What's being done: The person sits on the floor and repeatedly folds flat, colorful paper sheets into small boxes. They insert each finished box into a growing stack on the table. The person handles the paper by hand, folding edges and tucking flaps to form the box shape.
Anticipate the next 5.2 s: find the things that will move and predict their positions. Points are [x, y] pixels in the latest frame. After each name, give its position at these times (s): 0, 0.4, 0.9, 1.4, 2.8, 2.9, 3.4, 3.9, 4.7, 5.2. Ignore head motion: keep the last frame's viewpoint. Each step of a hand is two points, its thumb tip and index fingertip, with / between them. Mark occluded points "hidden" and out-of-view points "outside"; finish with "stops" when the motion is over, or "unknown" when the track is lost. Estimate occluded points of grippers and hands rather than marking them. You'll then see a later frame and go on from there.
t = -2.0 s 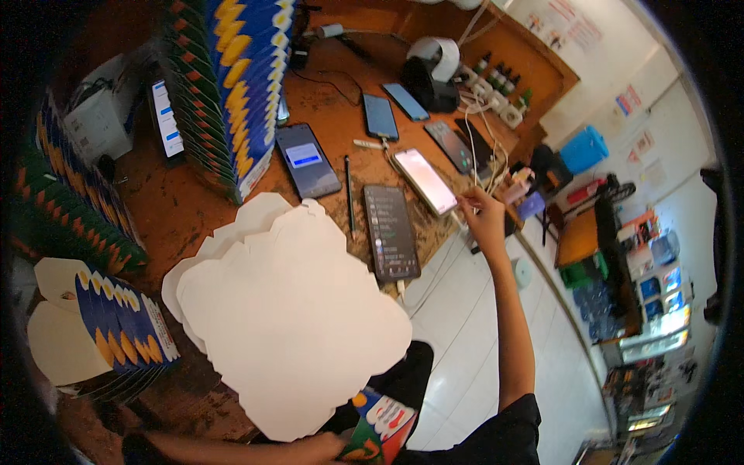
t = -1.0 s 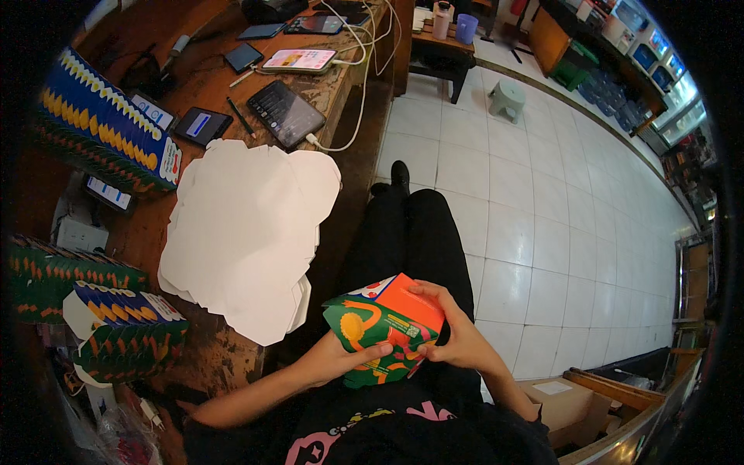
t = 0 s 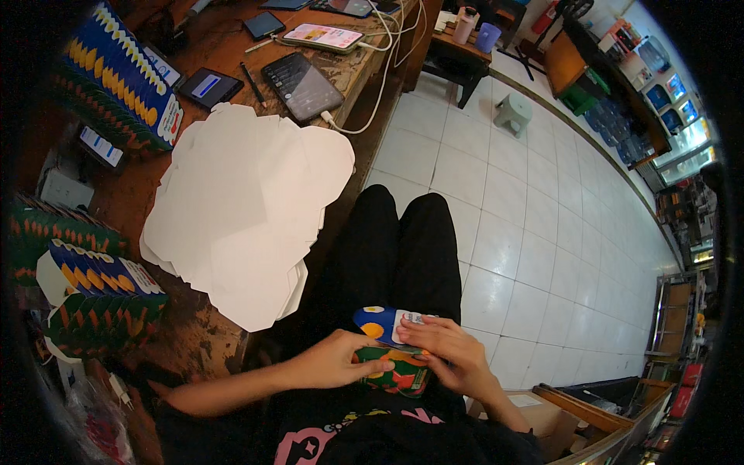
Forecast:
colorful paper box: [393, 351] [384, 343] [380, 359] [382, 362] hidden hidden hidden hidden [33, 327] [40, 324]
left hand: [392, 370]/[389, 356] [364, 337]/[381, 327] [385, 347]/[389, 341] [391, 355]/[395, 346] [47, 349]/[32, 330] [49, 348]/[46, 322] [70, 336]/[46, 310] [73, 333]/[48, 319] [64, 341]/[52, 308] [85, 348]/[56, 306]
right hand: [414, 359]/[403, 332] [434, 321]/[432, 290] [427, 352]/[409, 336] [431, 362]/[420, 330] unknown

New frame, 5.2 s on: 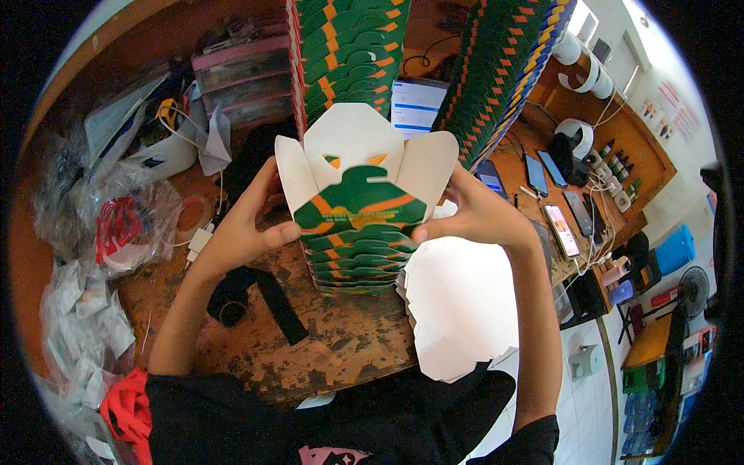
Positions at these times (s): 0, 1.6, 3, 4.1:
colorful paper box: [363, 180] [347, 164] stops
colorful paper box: [465, 302] [475, 337] [505, 395] [509, 342]
left hand: [305, 230]/[288, 150] [443, 357]/[480, 347] [571, 356]/[537, 362] [530, 414]/[531, 392]
right hand: [405, 239]/[406, 152] [540, 421]/[559, 403] [555, 434]/[574, 424] [526, 439]/[534, 446]

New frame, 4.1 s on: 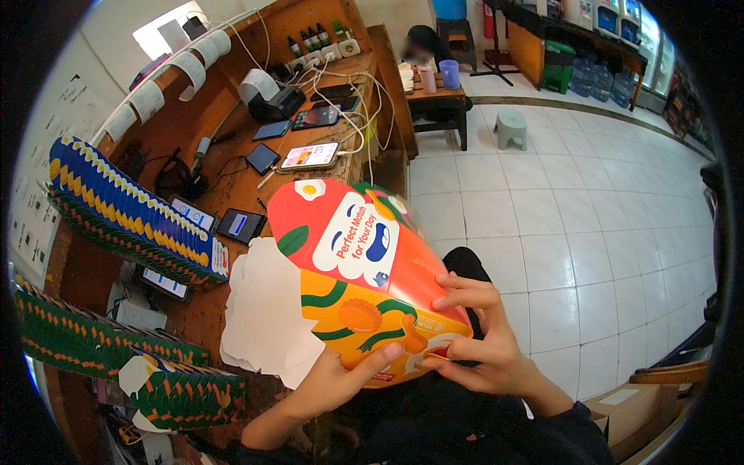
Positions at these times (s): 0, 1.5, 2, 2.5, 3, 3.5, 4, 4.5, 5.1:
colorful paper box: [366, 285] [440, 360] [456, 379] [455, 393] [455, 407] [442, 383] [453, 371] [442, 389] [436, 407]
left hand: [393, 349]/[390, 319] [434, 352]/[444, 338] [454, 370]/[461, 362] [453, 383]/[466, 381] [454, 412]/[472, 403] [426, 425]/[460, 386] [444, 407]/[451, 392] [444, 412]/[448, 397] [441, 395]/[451, 385]
right hand: [429, 364]/[453, 356] [481, 334]/[478, 319] [496, 360]/[482, 340] [499, 393]/[472, 383] [496, 410]/[482, 380] [478, 428]/[461, 390] [479, 391]/[464, 348] [466, 399]/[450, 381] [475, 434]/[476, 427]

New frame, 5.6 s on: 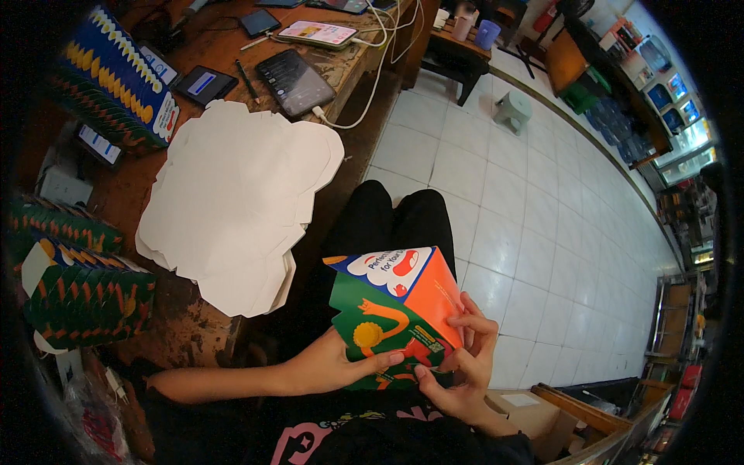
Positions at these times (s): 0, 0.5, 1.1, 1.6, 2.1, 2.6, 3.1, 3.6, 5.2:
colorful paper box: [395, 316] [383, 323] [392, 348] [389, 370] [388, 365] [392, 361] [392, 370] [395, 376] [386, 374]
left hand: [402, 362]/[399, 331] [388, 338]/[394, 322] [395, 373]/[397, 358] [396, 373]/[392, 372] [383, 341]/[392, 363] [393, 361]/[403, 356] [399, 366]/[405, 360] [401, 381]/[411, 372] [392, 393]/[389, 386]
right hand: [416, 370]/[438, 376] [423, 383]/[441, 361] [417, 372]/[409, 312] [411, 363]/[402, 343] [431, 369]/[410, 347] [423, 375]/[399, 358] [439, 372]/[414, 366] [430, 396]/[418, 365] [411, 391]/[411, 346]

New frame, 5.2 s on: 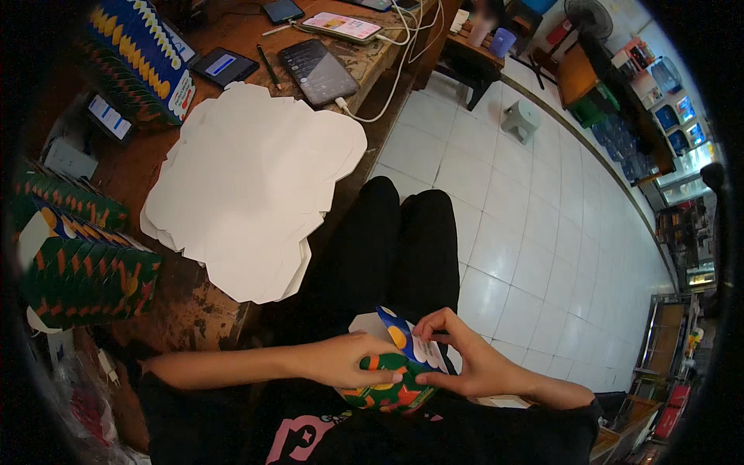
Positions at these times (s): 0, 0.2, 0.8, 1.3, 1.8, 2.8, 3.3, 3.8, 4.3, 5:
colorful paper box: [395, 363] [398, 358] [403, 260] hidden [27, 243] [32, 259] [40, 256] [33, 257] stops
colorful paper box: [253, 188] [253, 188] [253, 188] [253, 188] [253, 188] [253, 188] [253, 188] [252, 179] [312, 177] [364, 231]
left hand: [401, 382]/[395, 376] [406, 377]/[400, 371] [268, 289]/[196, 155] unknown
right hand: [419, 381]/[421, 336] [418, 381]/[418, 325] [463, 321]/[477, 160] unknown

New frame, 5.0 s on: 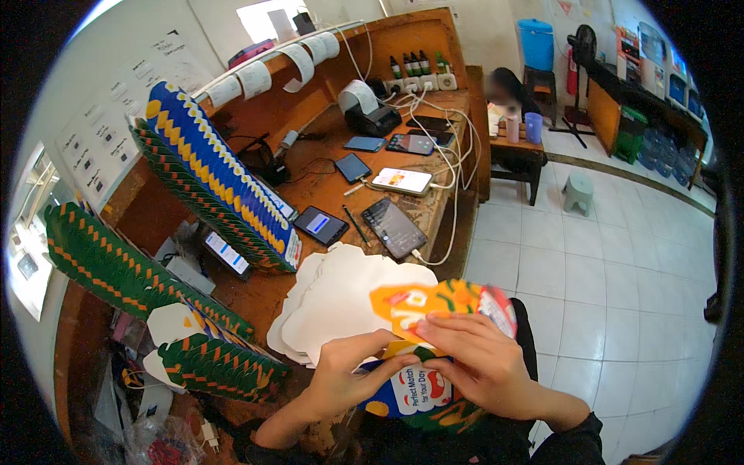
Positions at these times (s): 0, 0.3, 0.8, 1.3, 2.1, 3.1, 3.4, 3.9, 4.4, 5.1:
colorful paper box: [436, 349] [472, 339] [460, 368] [471, 362] [471, 384] [470, 399] [472, 403] [475, 417] [478, 418] [463, 423]
left hand: [409, 360]/[400, 342] [392, 303]/[409, 315] [462, 378]/[464, 369] [482, 396]/[485, 381] [477, 405]/[478, 399] [460, 385]/[467, 384] [472, 386]/[480, 387] [474, 395]/[480, 400] [477, 405]/[483, 408] [423, 300]/[420, 249]
right hand: [430, 369]/[424, 328] [512, 340]/[501, 325] [489, 405]/[498, 390] [503, 393]/[517, 395] [494, 415]/[507, 399] [506, 385]/[501, 374] [507, 391]/[503, 374] [506, 416]/[490, 409] [507, 412]/[511, 385] [486, 419]/[472, 389]

